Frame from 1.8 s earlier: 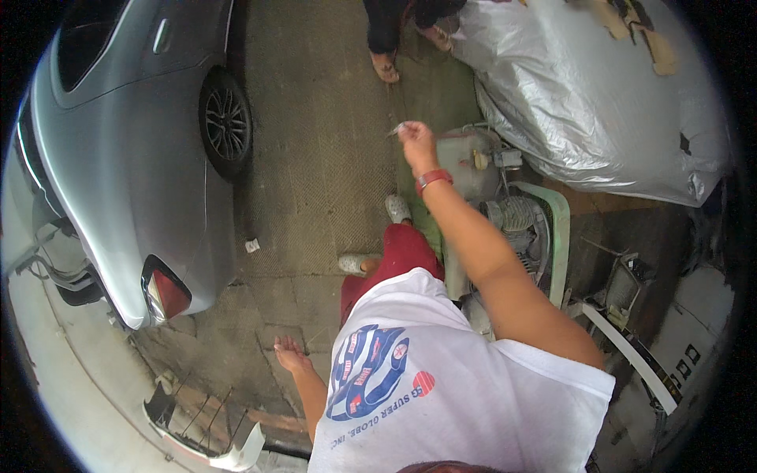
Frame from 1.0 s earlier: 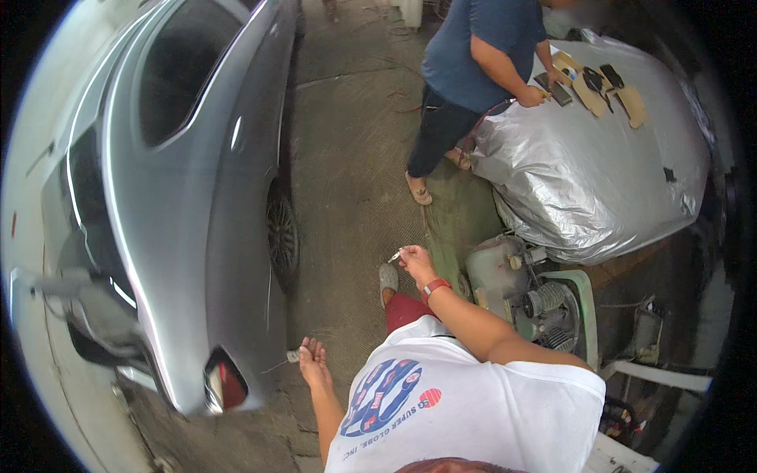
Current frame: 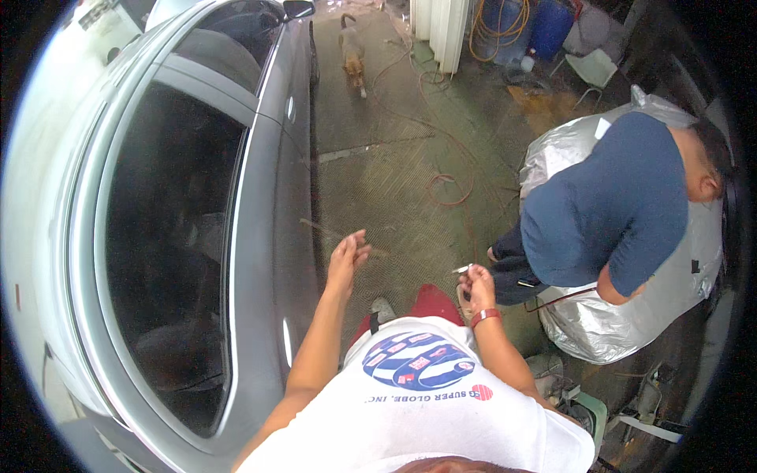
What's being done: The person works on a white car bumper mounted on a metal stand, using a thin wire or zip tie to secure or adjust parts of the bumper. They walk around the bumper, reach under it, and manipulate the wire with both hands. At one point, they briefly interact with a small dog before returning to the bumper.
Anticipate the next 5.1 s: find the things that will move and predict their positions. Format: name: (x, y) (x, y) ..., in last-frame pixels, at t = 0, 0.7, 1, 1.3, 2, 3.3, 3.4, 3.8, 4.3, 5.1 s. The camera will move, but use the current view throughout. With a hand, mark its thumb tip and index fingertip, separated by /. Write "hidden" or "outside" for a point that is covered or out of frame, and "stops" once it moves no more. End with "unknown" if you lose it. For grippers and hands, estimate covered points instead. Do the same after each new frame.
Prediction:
thin bent wire: (344, 240) (342, 83) (350, 49) (356, 20) outside outside stops
small silver metal tool: (461, 270) (439, 96) (426, 47) (440, 50) outside outside outside outside outside outside
left hand: (351, 238)/(362, 235) (345, 78)/(352, 83) (351, 44)/(357, 48) (357, 16)/(363, 20) outside outside stops
right hand: (470, 267)/(469, 267) (448, 93)/(446, 96) (431, 43)/(428, 46) (444, 49)/(441, 49) outside outside outside outside outside outside

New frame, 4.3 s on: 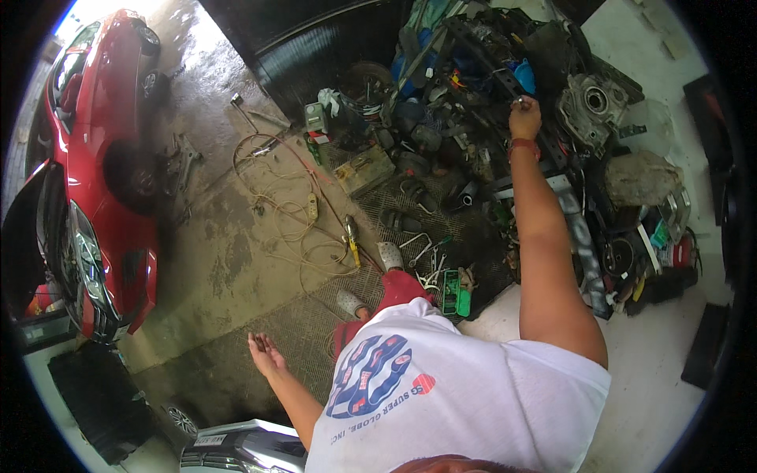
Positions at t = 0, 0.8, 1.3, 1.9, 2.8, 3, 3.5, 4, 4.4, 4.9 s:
thin bent wire: (260, 345) (276, 366) (303, 363) (343, 462) outside outside outside outside outside outside
small silver metal tool: (518, 102) (514, 82) hidden hidden hidden hidden hidden hidden hidden hidden
left hand: (248, 340)/(250, 333) (263, 358)/(265, 351) (286, 366)/(286, 359) (329, 460)/(323, 451) outside outside outside outside stops
right hand: (516, 101)/(522, 98) (512, 82)/(517, 79) (485, 98)/(499, 95) (323, 427)/(308, 437) outside outside outside outside outside outside

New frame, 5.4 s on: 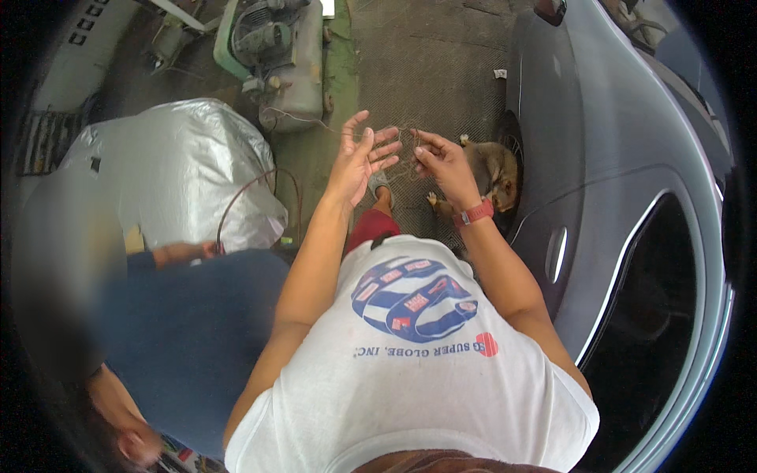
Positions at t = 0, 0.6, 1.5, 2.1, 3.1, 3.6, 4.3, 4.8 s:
thin bent wire: (384, 137) outside outside outside outside outside hidden hidden
left hand: (372, 130)/(370, 118) outside outside outside outside outside unknown
right hand: (417, 152)/(413, 136) outside outside outside outside outside unknown

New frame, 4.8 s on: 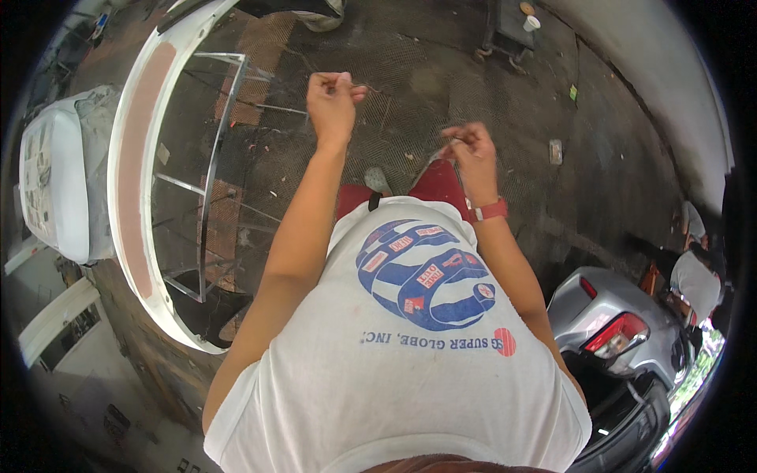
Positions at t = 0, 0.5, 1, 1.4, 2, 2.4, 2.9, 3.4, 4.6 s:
thin bent wire: (408, 123) (424, 67) (404, 18) (408, 34) (382, 34) (385, 43) (371, 57) (378, 14) outside
left hand: (346, 77)/(341, 80) (309, 25)/(321, 29) (264, 66)/(276, 60) (245, 103)/(243, 96) (265, 129)/(261, 127) (257, 145)/(248, 142) (250, 130)/(241, 131) (377, 16)/(368, 11) (273, 1)/(272, 9)
right hand: (458, 143)/(463, 134) (502, 48)/(502, 55) outside outside outside outside (432, 10)/(424, 13) (381, 3)/outside outside

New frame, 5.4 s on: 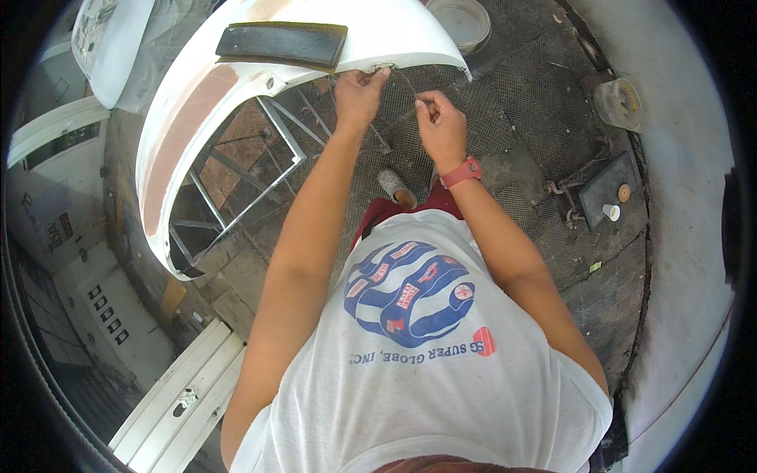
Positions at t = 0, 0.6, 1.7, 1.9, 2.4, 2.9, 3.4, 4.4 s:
thin bent wire: (407, 82) (398, 79) (381, 69) (386, 68) (381, 69) (379, 86) (378, 95) (413, 106)
left hand: (386, 71)/(382, 71) (380, 82)/(373, 76) (377, 75)/(370, 71) (374, 73)/(365, 70) (365, 75)/(359, 79) (375, 97)/(375, 112) (380, 106)/(375, 116) (413, 96)/(402, 93)
right hand: (420, 104)/(421, 101) (412, 100)/(413, 97) (388, 72)/(393, 72) (416, 85)/(420, 80) (398, 74)/(393, 72) (394, 79)/(386, 76) (382, 85)/(376, 92) (401, 111)/(395, 111)

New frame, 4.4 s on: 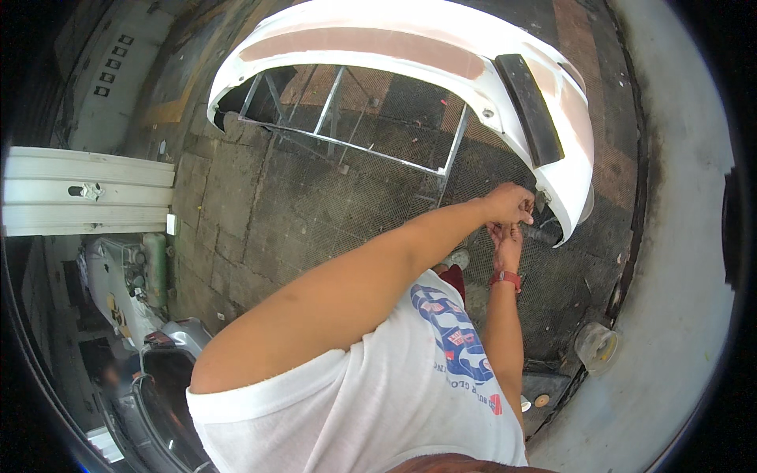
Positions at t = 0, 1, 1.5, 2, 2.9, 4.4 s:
thin bent wire: (518, 225) (512, 214) (474, 214) (441, 212) (437, 206) (427, 156)
left hand: (529, 223)/(524, 213) (516, 210)/(506, 205) (473, 222)/(481, 200) (410, 230)/(412, 216) (410, 202)/(411, 198) (416, 189)/(420, 188)
right hand: (506, 218)/(501, 213) (510, 219)/(499, 221) (475, 216)/(468, 215) (460, 206)/(448, 209) (460, 209)/(454, 209) (419, 217)/(419, 215)

